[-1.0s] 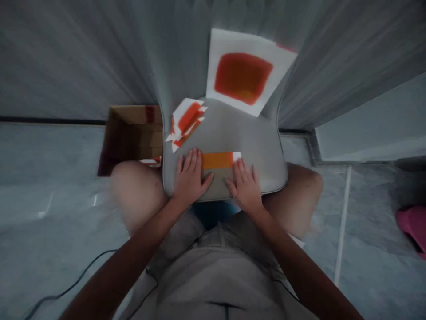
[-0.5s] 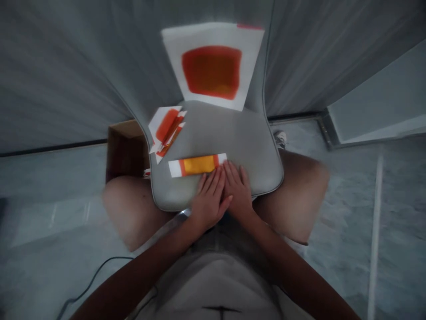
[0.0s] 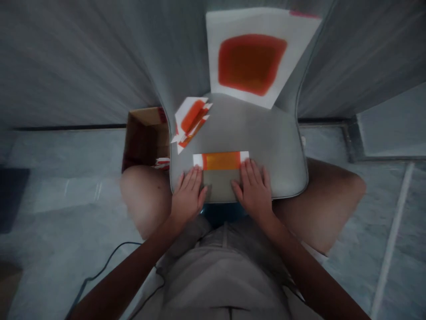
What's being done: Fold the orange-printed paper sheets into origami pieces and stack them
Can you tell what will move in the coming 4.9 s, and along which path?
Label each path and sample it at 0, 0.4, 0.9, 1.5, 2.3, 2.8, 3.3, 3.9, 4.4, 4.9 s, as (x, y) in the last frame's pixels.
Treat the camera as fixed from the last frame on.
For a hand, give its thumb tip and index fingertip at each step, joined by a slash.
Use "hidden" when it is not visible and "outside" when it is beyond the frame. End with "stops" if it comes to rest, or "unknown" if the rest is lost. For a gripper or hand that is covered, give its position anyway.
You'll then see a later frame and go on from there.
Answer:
folded orange-printed paper strip: (221, 161) (219, 162) (219, 161) (218, 159) (227, 165) stops
left hand: (205, 188)/(202, 168) (206, 187)/(202, 168) (207, 187)/(203, 168) (206, 185)/(198, 167) (208, 181)/(211, 170) (213, 180)/(217, 175) (217, 173)/(227, 168) (219, 181)/(229, 168) (221, 183)/(228, 166) (221, 185)/(228, 166)
right hand: (233, 181)/(241, 161) (224, 182)/(231, 161) (243, 180)/(244, 164) (232, 162)/(235, 148) (243, 178)/(237, 175) (241, 183)/(236, 176) (241, 166)/(239, 164) (240, 173)/(236, 161) (229, 181)/(240, 160) (229, 181)/(239, 159)

